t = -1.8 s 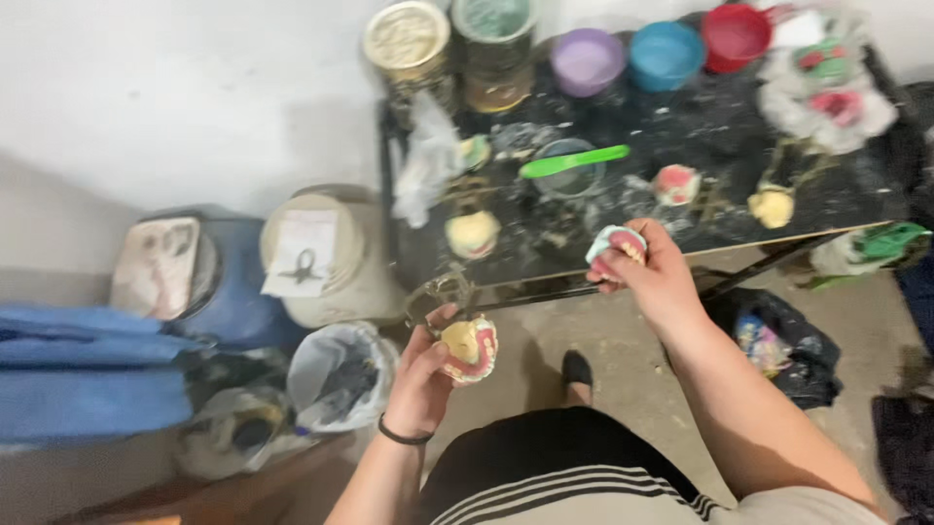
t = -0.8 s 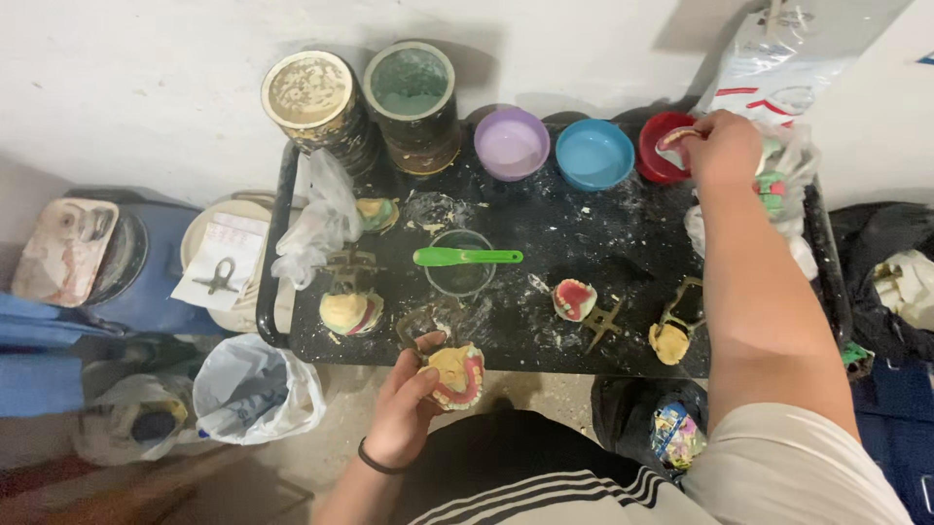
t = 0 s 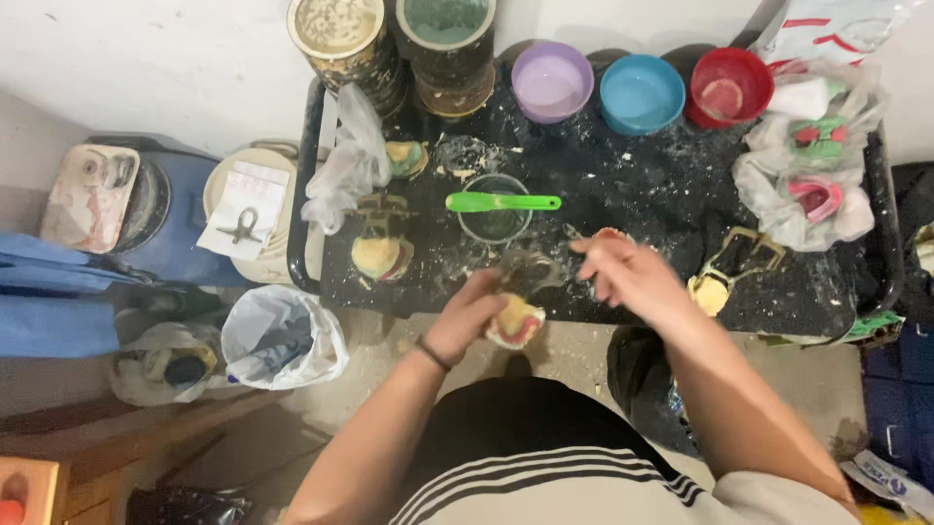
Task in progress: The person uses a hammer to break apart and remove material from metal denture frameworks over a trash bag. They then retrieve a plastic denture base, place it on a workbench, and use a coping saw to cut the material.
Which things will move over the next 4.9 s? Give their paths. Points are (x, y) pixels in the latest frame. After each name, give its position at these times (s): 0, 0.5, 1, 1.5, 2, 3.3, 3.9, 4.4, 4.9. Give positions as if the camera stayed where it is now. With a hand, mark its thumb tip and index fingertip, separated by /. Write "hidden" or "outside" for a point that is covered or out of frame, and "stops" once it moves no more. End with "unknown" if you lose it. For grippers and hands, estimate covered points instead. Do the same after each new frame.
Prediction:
yellow lower denture cast with teeth: (514, 321) (531, 285) (522, 285) stops
brass articulator base frame: (528, 273) (486, 273) hidden hidden hidden hidden hidden hidden (446, 325)
brass articulator upper arm: (242, 227) (242, 227) (242, 227) (247, 221) (239, 216) hidden hidden hidden (469, 285)
metal hammer: outside outside outside outside outside outside outside outside (412, 469)
left hand: (514, 296)/(511, 272) (523, 272)/(513, 261) (318, 317)/(319, 318) (259, 248)/(253, 232) (238, 231)/(237, 218) (395, 372)/(388, 350) outside outside (374, 457)/(382, 443)
right hand: (588, 242)/(577, 257) (582, 259)/(577, 271) (517, 261)/(521, 251) (313, 334)/(316, 327) (333, 344)/(331, 332) (480, 367)/(475, 357) (262, 434)/(251, 428) (227, 478)/(224, 464) (413, 454)/(408, 432)

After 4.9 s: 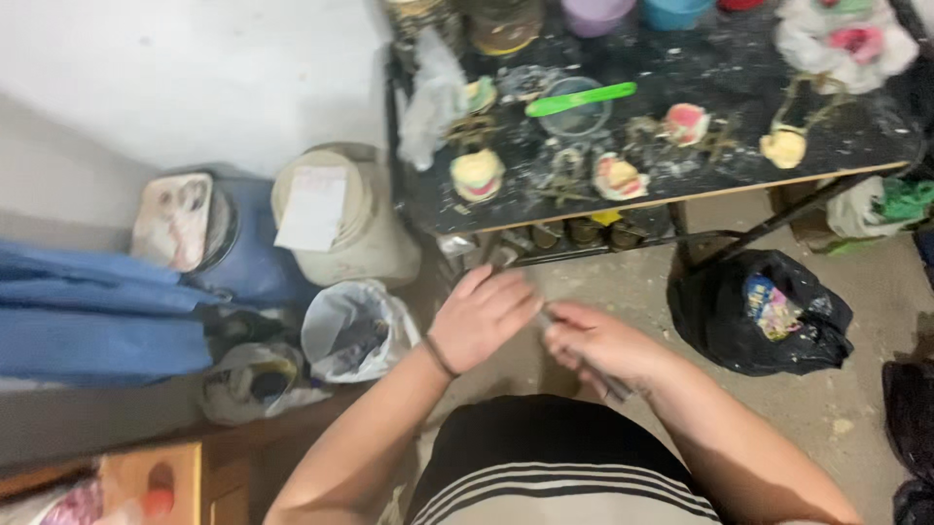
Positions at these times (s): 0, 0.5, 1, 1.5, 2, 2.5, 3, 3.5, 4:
yellow lower denture cast with teeth: (619, 176) (621, 179) (708, 195) (864, 207) (928, 251) outside outside (933, 188) (670, 72)
brass articulator base frame: (576, 172) (670, 156) (760, 141) outside outside outside outside outside outside
metal hammer: (562, 332) (749, 251) (805, 246) (891, 320) outside outside outside outside outside
left hand: (530, 317)/(536, 301) (654, 197)/(595, 148) (726, 212)/(706, 193) (848, 250)/(890, 192) (891, 261)/outside outside outside outside/(925, 172) (684, 96)/(645, 62)
right hand: (554, 330)/(540, 321) (776, 271)/(761, 259) (835, 259)/(822, 250) (914, 316)/(912, 306) outside outside outside outside outside

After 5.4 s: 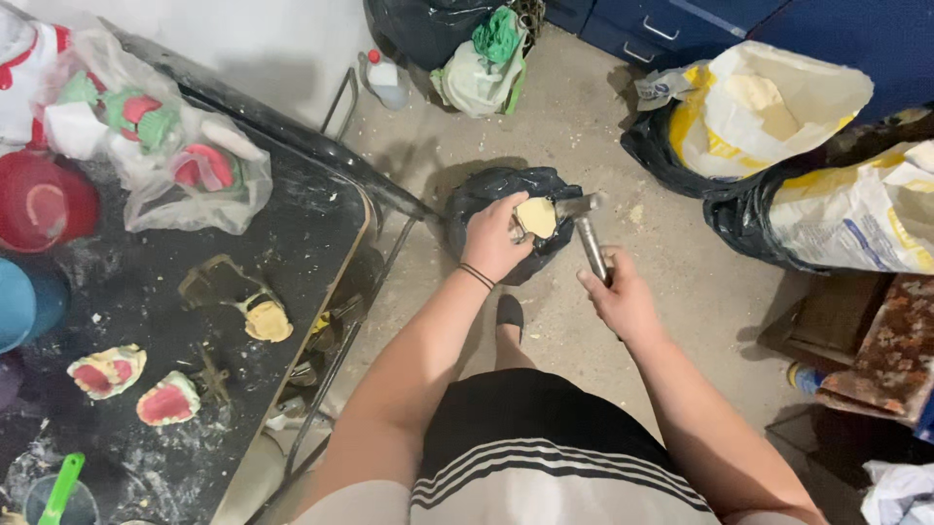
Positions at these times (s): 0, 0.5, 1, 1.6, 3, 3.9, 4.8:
brass articulator base frame: (522, 227) (525, 224) (518, 228) (518, 229) (518, 232) (520, 240) (388, 410)
metal hammer: (591, 245) (600, 226) (583, 230) (582, 230) (565, 242) (584, 259) (401, 371)
left hand: (531, 238)/(526, 194) (529, 236)/(529, 198) (523, 244)/(521, 202) (523, 243)/(522, 201) (522, 246)/(521, 204) (531, 263)/(512, 236) (383, 407)/(389, 371)
right hand: (583, 272)/(595, 260) (612, 249)/(597, 255) (590, 254)/(584, 257) (590, 255)/(583, 260) (577, 260)/(576, 266) (579, 279)/(587, 287) (418, 399)/(424, 382)

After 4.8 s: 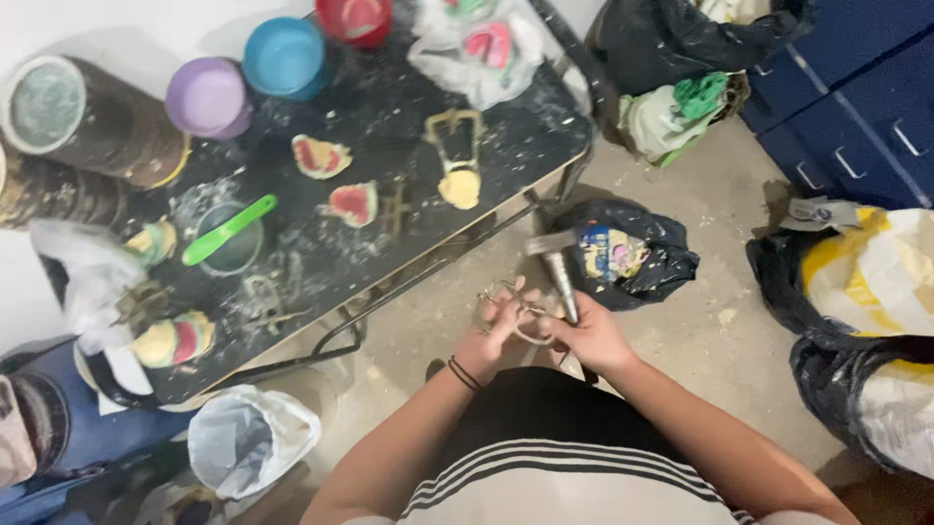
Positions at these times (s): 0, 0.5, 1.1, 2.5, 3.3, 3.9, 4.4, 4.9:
brass articulator base frame: (517, 312) (319, 380) (267, 388) (355, 291) (355, 344) (323, 369) (378, 317) (577, 135)
brass articulator upper arm: (269, 303) (269, 303) (269, 303) (265, 295) (243, 323) (257, 335) (361, 285) (579, 119)
metal hammer: (560, 280) (416, 336) (467, 198) (516, 178) stops
left hand: (521, 304)/(529, 283) (321, 379)/(327, 356) (258, 385)/(270, 365) (284, 308)/(248, 295) (252, 314)/(252, 296) (261, 322)/(261, 306) (370, 383)/(357, 316) (345, 361)/(349, 329)
right hand: (540, 321)/(550, 310) (414, 364)/(431, 357) (468, 241)/(480, 223) (335, 286)/(348, 292) (351, 270)/(318, 284) (314, 292)/(316, 336) (396, 270)/(385, 279) (615, 108)/(623, 104)

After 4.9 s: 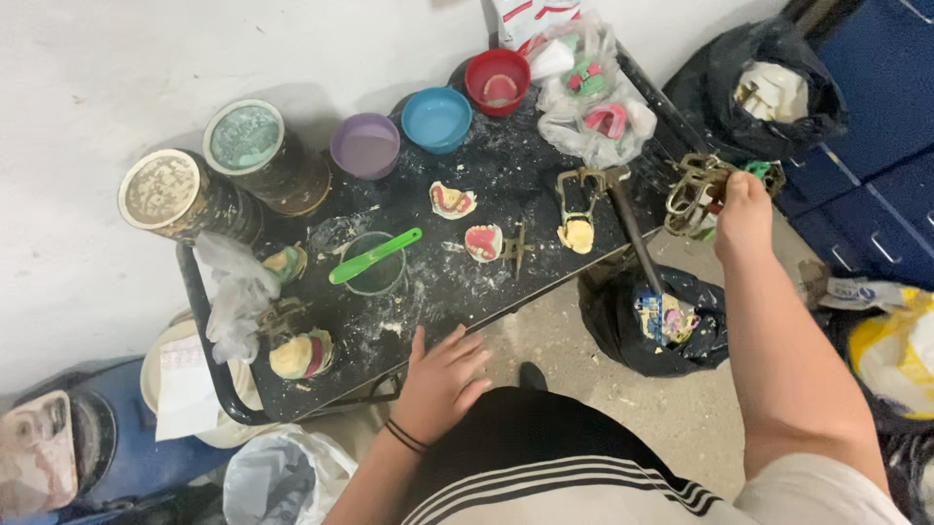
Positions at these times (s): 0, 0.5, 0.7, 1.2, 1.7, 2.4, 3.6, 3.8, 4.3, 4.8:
brass articulator base frame: (696, 197) (663, 154) stops
brass articulator upper arm: (699, 184) (663, 143) stops
metal hammer: (633, 233) (633, 233) (633, 233) (633, 233) (632, 218) (640, 249) (919, 388) (897, 386) outside (906, 324)
dental cast with pink wax plate: (483, 242) (483, 242) (483, 242) (483, 242) (491, 252) (498, 282) (789, 314) (791, 309) (805, 310) (830, 324)
brass articulator upper arm: (517, 249) (517, 249) (517, 249) (517, 249) (519, 255) (510, 273) (806, 331) (808, 322) (821, 322) (847, 341)
left hand: (488, 383)/(490, 353) (491, 363)/(489, 347) (493, 360)/(492, 344) (494, 336)/(492, 326) (502, 280)/(503, 222) (519, 310)/(504, 270) (770, 318)/(799, 293) (771, 310)/(796, 282) (802, 308)/(807, 296) (809, 339)/(841, 313)
right hand: (742, 175)/(739, 174) (703, 124)/(710, 154) (694, 134)/(691, 140) (664, 150)/(698, 122) (632, 242)/(652, 226) (663, 277)/(655, 278) (923, 421)/(900, 419) (917, 415)/(893, 421) outside/(907, 416) (852, 328)/(870, 341)

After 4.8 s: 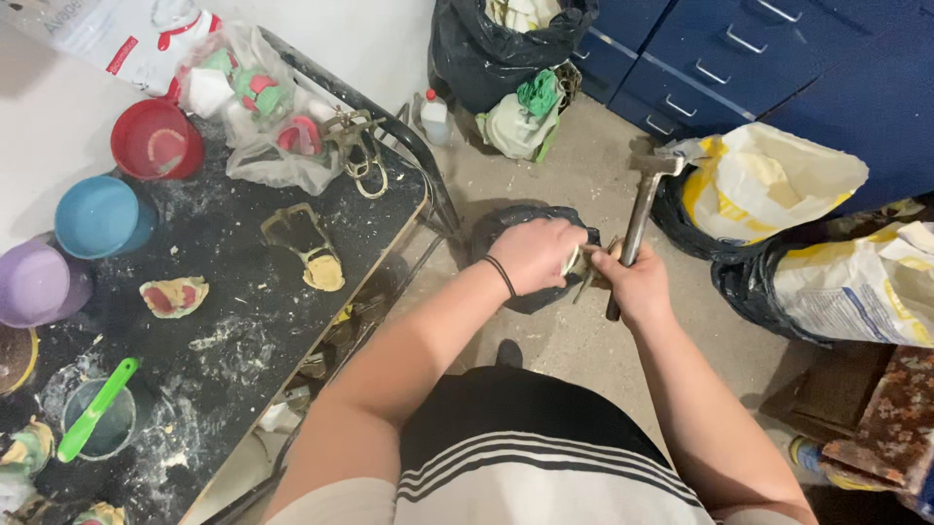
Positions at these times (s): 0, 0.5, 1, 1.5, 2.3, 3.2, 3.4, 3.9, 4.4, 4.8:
metal hammer: (636, 226) (658, 235) (615, 235) (612, 241) (607, 265) (598, 246) (599, 244) (585, 252) (594, 251) (425, 225)
dental cast with pink wax plate: (569, 260) (507, 235) (263, 348) (194, 374) stops
brass articulator upper arm: (594, 265) (601, 269) (568, 273) (557, 267) (558, 249) (549, 255) (549, 253) (548, 250) (487, 273) (270, 334)
left hand: (563, 278)/(579, 242) (486, 200)/(524, 210) (306, 352)/(258, 335) (327, 332)/(314, 318) (558, 239)/(550, 226) (549, 241)/(541, 219) (551, 239)/(542, 223) (544, 241)/(539, 222) (492, 278)/(484, 262) (289, 342)/(231, 321)
right hand: (593, 251)/(610, 257) (612, 249)/(630, 252) (580, 257)/(593, 257) (567, 256)/(584, 258) (601, 289)/(610, 286) (607, 262)/(604, 279) (604, 264)/(606, 267) (594, 269)/(594, 279) (591, 271)/(597, 283) (405, 274)/(425, 251)

